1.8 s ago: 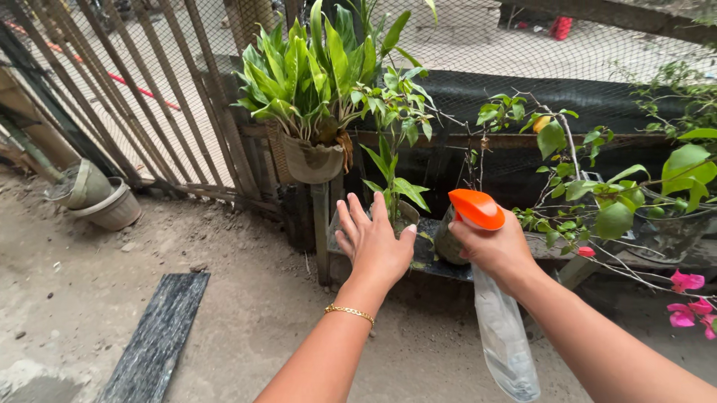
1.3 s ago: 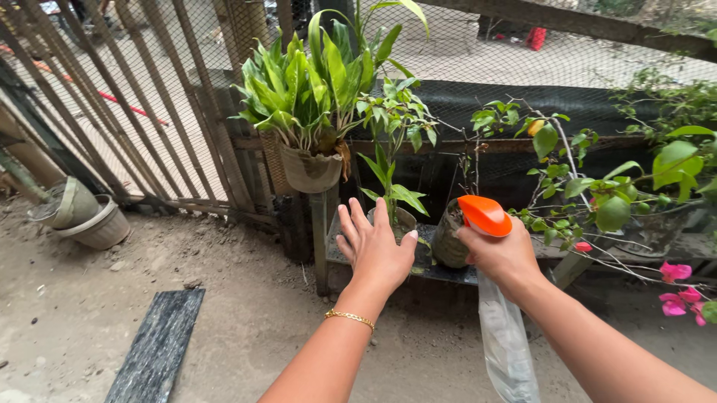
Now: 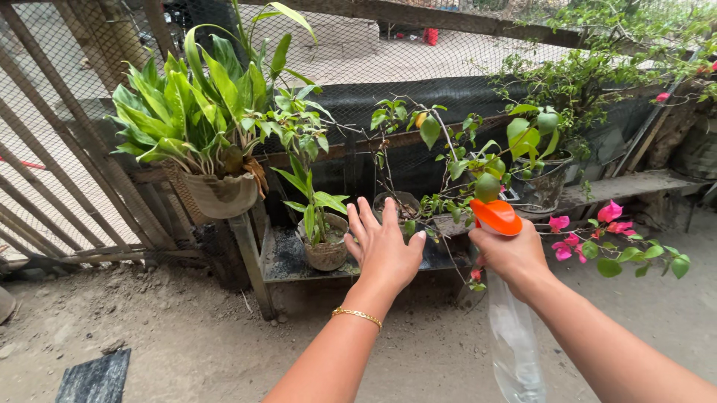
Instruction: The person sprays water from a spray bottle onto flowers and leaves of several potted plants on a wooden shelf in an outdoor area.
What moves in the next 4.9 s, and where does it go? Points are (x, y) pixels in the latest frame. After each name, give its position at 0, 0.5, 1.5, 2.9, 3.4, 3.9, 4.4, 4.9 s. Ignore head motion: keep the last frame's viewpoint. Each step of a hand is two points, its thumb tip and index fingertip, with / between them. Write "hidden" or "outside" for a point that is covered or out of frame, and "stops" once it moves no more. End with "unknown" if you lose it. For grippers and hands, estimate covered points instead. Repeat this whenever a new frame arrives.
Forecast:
clear spray bottle with orange trigger head: (507, 308) (503, 306) (428, 295) (330, 312) (298, 333) (289, 338) (293, 338) (297, 340)
left hand: (423, 237)/(387, 201) (417, 236)/(380, 200) (353, 241)/(312, 209) (350, 243)/(335, 232) (313, 264)/(294, 250) (306, 262)/(288, 255) (310, 267)/(292, 256) (317, 273)/(298, 256)
right hand: (473, 233)/(477, 230) (463, 231)/(468, 234) (379, 230)/(383, 224) (339, 251)/(361, 203) (386, 262)/(401, 241) (377, 250)/(387, 206) (379, 254)/(393, 214) (381, 264)/(395, 227)

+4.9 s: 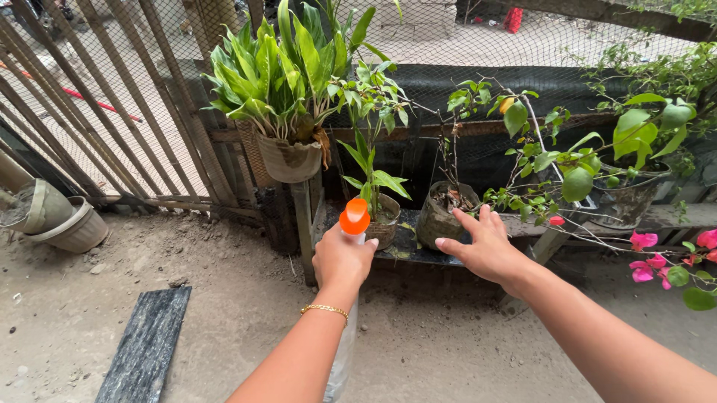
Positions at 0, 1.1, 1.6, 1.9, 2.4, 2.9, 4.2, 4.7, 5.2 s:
clear spray bottle with orange trigger head: (348, 302) (356, 294) (359, 300) (360, 303) (362, 309) (360, 313) (348, 325) (354, 310) (353, 294)
left hand: (375, 243)/(358, 224) (382, 221)/(367, 220) (387, 230)/(371, 226) (383, 235)/(368, 224) (384, 242)/(373, 238) (387, 236)/(373, 236) (364, 254)/(357, 252) (378, 233)/(366, 225) (377, 219)/(361, 207)
right hand: (439, 244)/(456, 210) (441, 239)/(457, 211) (445, 245)/(461, 216) (450, 247)/(467, 218) (451, 251)/(468, 222) (442, 253)/(458, 216) (426, 255)/(442, 219) (433, 251)/(451, 216) (434, 243)/(452, 205)

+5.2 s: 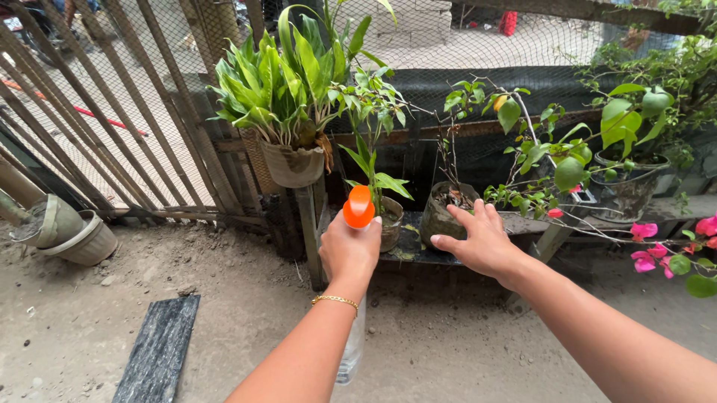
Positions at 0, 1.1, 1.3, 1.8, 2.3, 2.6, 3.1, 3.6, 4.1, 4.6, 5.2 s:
clear spray bottle with orange trigger head: (356, 291) (376, 276) (385, 276) (408, 253) (460, 239) (479, 240) (505, 254) (518, 263) (514, 262) (504, 251) (472, 201)
left hand: (377, 219)/(362, 208) (392, 209)/(379, 202) (403, 206)/(388, 204) (426, 175)/(399, 180) (485, 197)/(423, 173) (419, 186)/(387, 180) (424, 192)/(390, 184) (434, 201)/(400, 193) (429, 202)/(395, 194) unknown
right hand: (434, 241)/(451, 205) (432, 216)/(443, 180) (434, 217)/(445, 181) (416, 245)/(407, 177) (439, 199)/(439, 174) (446, 187)/(446, 183) (461, 195)/(464, 197) (467, 207)/(469, 203) (465, 206)/(467, 202) (463, 189)/(465, 186) (448, 138)/(451, 127)

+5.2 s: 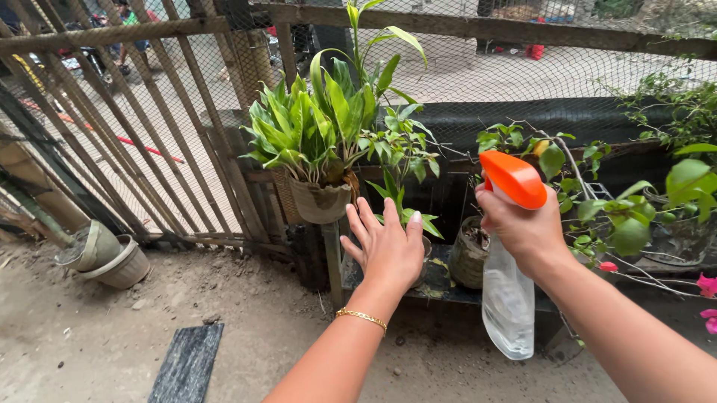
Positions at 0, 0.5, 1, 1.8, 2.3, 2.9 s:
clear spray bottle with orange trigger head: (507, 263) (480, 232) (448, 214) (422, 237) (394, 241) (373, 252)
left hand: (417, 218)/(386, 202) (397, 192)/(366, 175) (376, 182)/(345, 166) (352, 193)/(321, 177) (333, 199)/(301, 181) (319, 207)/(288, 182)
right hand: (480, 194)/(483, 182) (453, 169)/(458, 158) (425, 152)/(429, 143) (391, 177)/(393, 162) (362, 184)/(370, 178) (345, 194)/(352, 189)

